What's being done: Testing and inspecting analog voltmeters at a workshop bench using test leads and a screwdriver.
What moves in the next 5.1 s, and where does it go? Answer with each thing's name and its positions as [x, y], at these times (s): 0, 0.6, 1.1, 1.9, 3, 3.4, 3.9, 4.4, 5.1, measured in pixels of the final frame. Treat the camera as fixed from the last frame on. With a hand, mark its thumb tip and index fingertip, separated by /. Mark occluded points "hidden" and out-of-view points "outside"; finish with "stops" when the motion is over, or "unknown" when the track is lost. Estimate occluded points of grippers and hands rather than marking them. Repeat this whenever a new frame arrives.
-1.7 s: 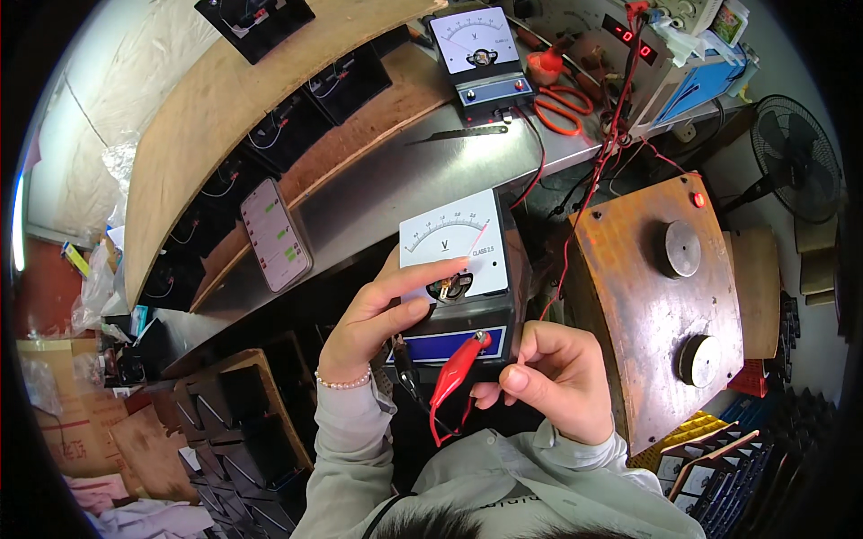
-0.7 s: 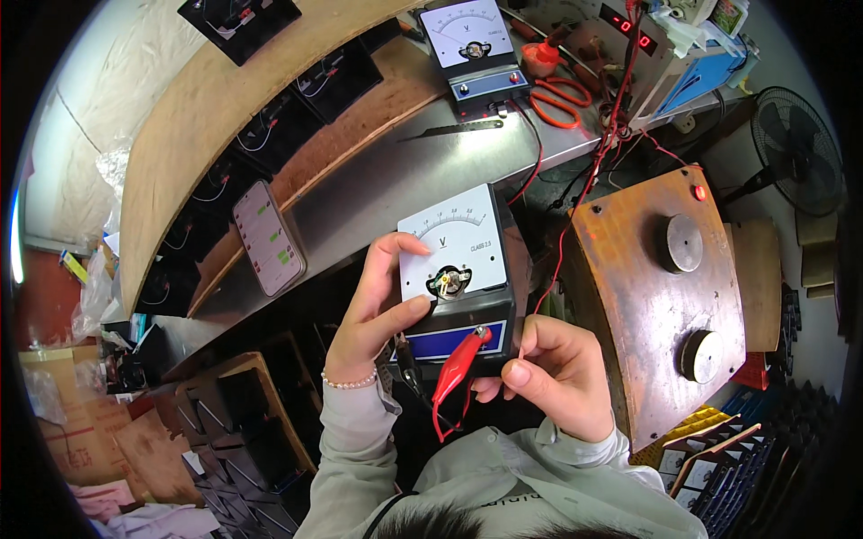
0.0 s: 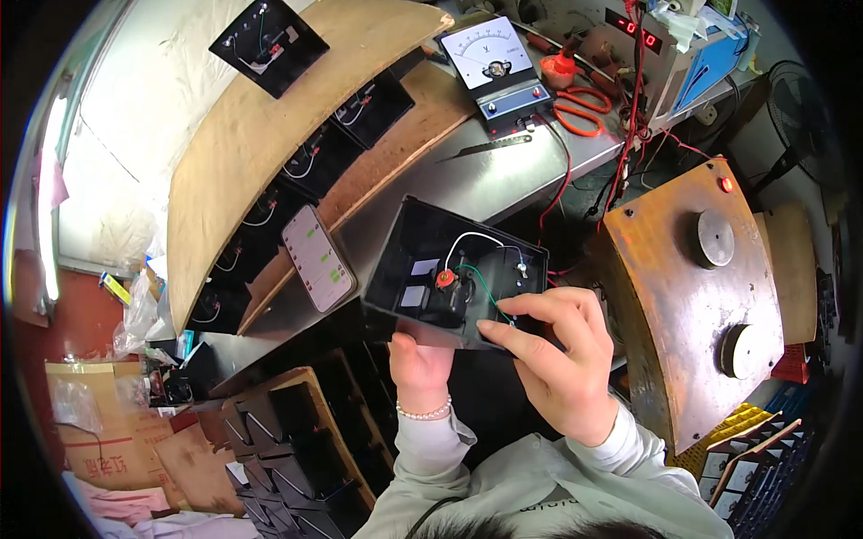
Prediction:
analog voltmeter with black case: [456, 274] [456, 288] [452, 288] [457, 289] outside hidden hidden hidden outside
red alligator clip test lead: hidden hidden hidden hidden [546, 151] [599, 71] [612, 72] [629, 92] [473, 170]
black alligator clip test lead: hidden hidden hidden hidden [438, 201] [496, 128] [509, 141] [531, 175] [324, 304]
right hand: [518, 353]/[493, 325] [521, 360]/[490, 336] [519, 362]/[489, 339] [518, 363]/[491, 344] [595, 80]/[550, 47] outside outside outside [765, 166]/[660, 186]

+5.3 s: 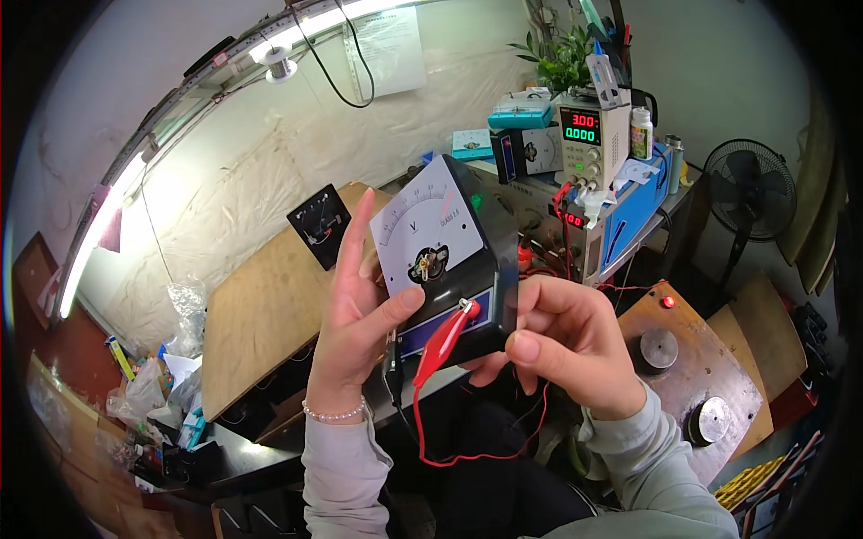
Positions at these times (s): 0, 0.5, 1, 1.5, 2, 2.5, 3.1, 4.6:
analog voltmeter with black case: [442, 259] [462, 290] [466, 423] [407, 412] [419, 369] [424, 357] [423, 362] [414, 367]
analog voltmeter with black case: [475, 266] [475, 266] [475, 266] [475, 266] [475, 266] [477, 252] [441, 292] [441, 292]
red alligator clip test lead: [442, 344] [448, 374] [509, 484] [484, 468] [476, 477] stops
black alligator clip test lead: [394, 372] [409, 398] [475, 485] hidden hidden hidden hidden hidden
left hand: [427, 292]/[371, 194] [445, 317]/[394, 225] [462, 443]/[453, 436] [417, 447]/[405, 467] [440, 391]/[430, 370] [460, 401]/[427, 367] [431, 405]/[424, 371] [418, 409]/[410, 382]
right hand: [510, 337]/[506, 338] [507, 389]/[502, 358] [499, 461]/[494, 445] [479, 472]/[480, 462] [500, 304]/[513, 259] [474, 277]/[505, 215] [500, 259]/[501, 259] [545, 285]/[546, 258]

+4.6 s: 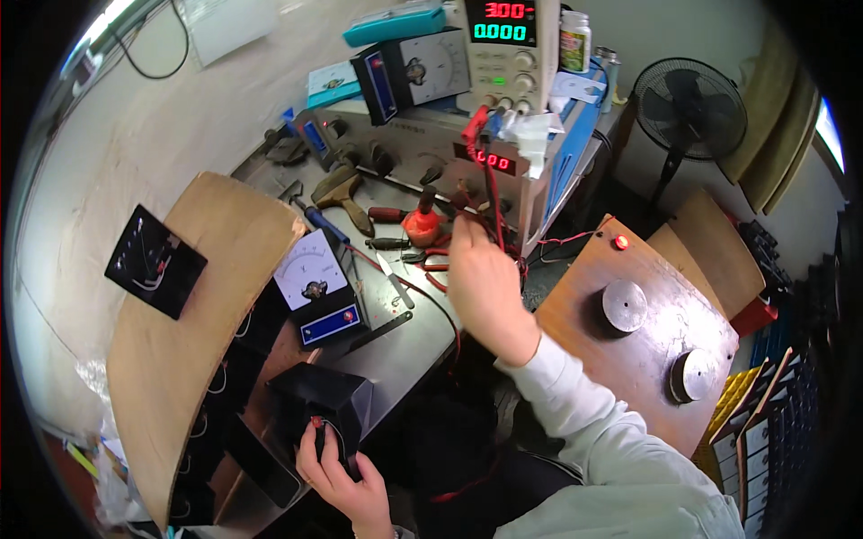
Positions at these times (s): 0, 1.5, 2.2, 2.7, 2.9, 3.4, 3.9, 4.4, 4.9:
analog voltmeter with black case: [324, 408] [322, 413] [327, 413] [332, 415] stops
wooden-handled screwdriver: hidden hidden [330, 163] [353, 375] [338, 414] [333, 410] [308, 422] [310, 422] [321, 412]
left hand: [349, 455]/[326, 430] [349, 455]/[327, 435] [362, 448]/[335, 419] [372, 448]/[335, 419] [370, 451]/[336, 425] [370, 451]/[340, 426] [366, 451]/[334, 422] [364, 450]/[335, 424] [361, 444]/[342, 425]
right hand: [460, 258]/[455, 220] [318, 228]/[325, 232] [330, 184]/[344, 196] [335, 377]/[346, 360] [336, 430]/[334, 406] [332, 420]/[325, 400] [304, 409]/[294, 388] [314, 407]/[297, 394] [328, 397]/[311, 382]

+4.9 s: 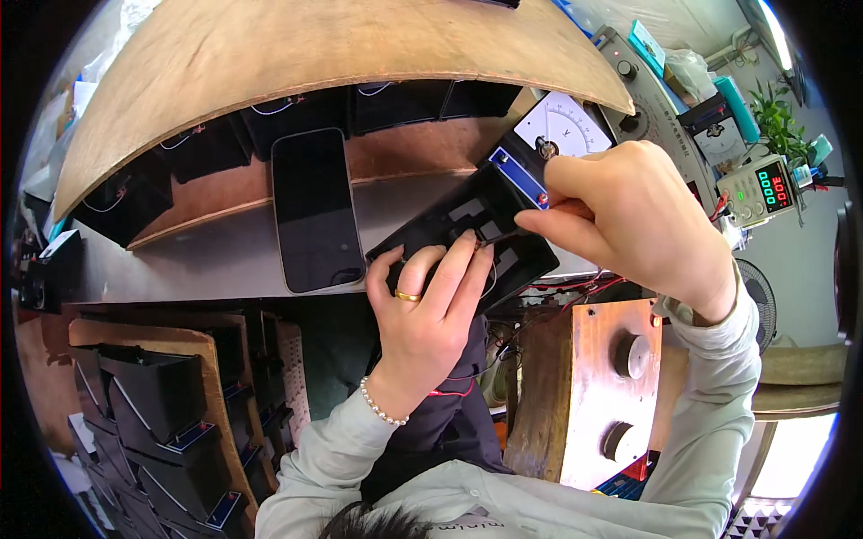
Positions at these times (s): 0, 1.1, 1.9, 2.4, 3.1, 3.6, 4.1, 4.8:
analog voltmeter with black case: [465, 240] [452, 230] [494, 238] [490, 233] [487, 229] [491, 232] [489, 233] [495, 237]
black alligator clip test lead: hidden [450, 337] hidden hidden hidden hidden [499, 333] [503, 330]
wooden-handled screwdriver: [526, 230] [655, 330] [562, 318] [563, 320] [555, 280] [590, 297] [597, 292] [574, 215]
left hand: [469, 285]/[482, 254] [431, 268]/[401, 222] [496, 251]/[435, 146] [492, 250]/[449, 173] [492, 250]/[446, 173] [495, 253]/[448, 174] [495, 256]/[446, 171] [486, 261]/[438, 168]
right hand: [555, 227]/[580, 206] [659, 337]/[653, 331] [552, 320]/[571, 306] [554, 318]/[571, 313] [569, 303]/[580, 292] [577, 298]/[598, 308] [611, 284]/[607, 294] [586, 163]/[583, 160]

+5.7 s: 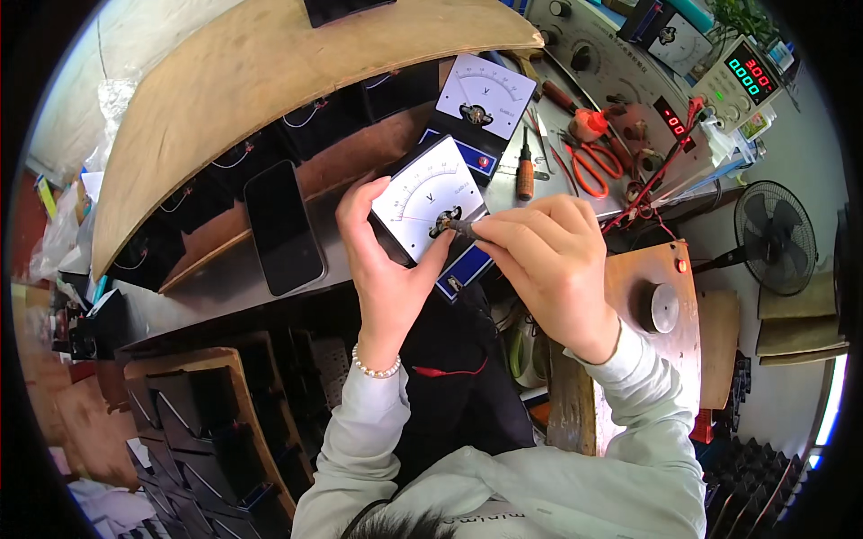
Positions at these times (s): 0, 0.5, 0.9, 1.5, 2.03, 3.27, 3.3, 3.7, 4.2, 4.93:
analog voltmeter with black case: [431, 216] [430, 213] [435, 217] [416, 210] [400, 210] [437, 263] [440, 264] [456, 280] [425, 370] [423, 372]
black alligator clip test lead: hidden hidden [464, 305] hidden hidden [421, 358] [424, 362] [432, 374] [393, 453] [388, 454]
small gray metal tool: [467, 229] [465, 229] [531, 263] [612, 229] [430, 189] [543, 152] stops
left hand: [442, 234]/[381, 182] [442, 232]/[380, 181] [423, 257]/[364, 186] [423, 267]/[438, 208] [415, 277]/[429, 213] [396, 292]/[408, 271] [404, 296]/[415, 275] [426, 314]/[430, 289] [398, 355]/[353, 271] [416, 350]/[374, 282]
right hand: [493, 246]/[493, 227] [471, 246]/[483, 229] [540, 273]/[543, 262] [611, 245]/[622, 226] [444, 196]/[438, 183] [574, 171]/[586, 145] [575, 184]/[586, 157] [521, 323]/[500, 321] [470, 414]/[475, 409] [469, 418]/[472, 412]

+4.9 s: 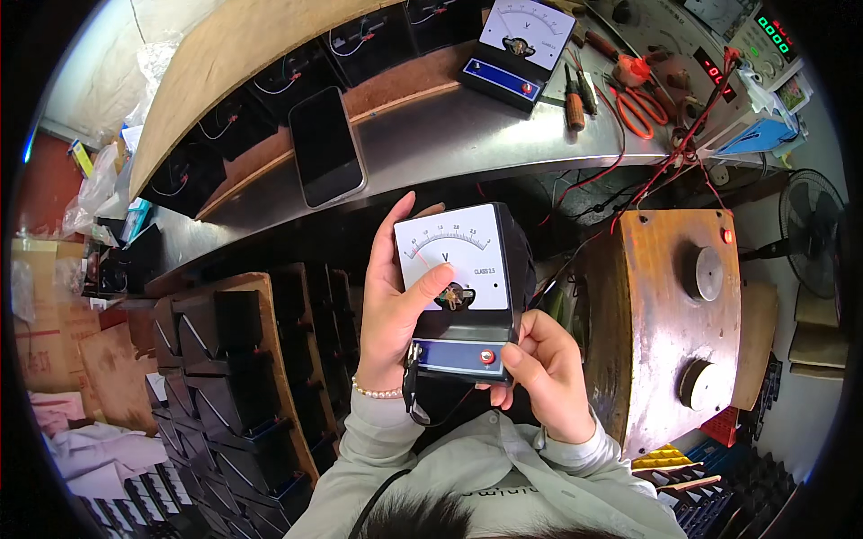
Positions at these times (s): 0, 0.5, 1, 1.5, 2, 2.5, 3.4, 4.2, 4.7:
analog voltmeter with black case: [458, 291] [494, 296] [512, 320] [517, 326] [519, 332] [523, 323] [486, 274] [489, 278] [490, 279]
black alligator clip test lead: [410, 381] [481, 396] [489, 409] [493, 411] [492, 419] [494, 407] [425, 357] stops
left hand: [452, 264]/[415, 197] [486, 324]/[423, 207] [503, 339]/[448, 231] [503, 344]/[452, 235] unknown
right hand: [502, 348]/[507, 345] [550, 287]/[511, 285] [514, 316]/[485, 309] [525, 324]/[496, 318] [536, 332]/[508, 325] [545, 313]/[517, 305] [503, 354]/[516, 330] [504, 359]/[512, 332] unknown

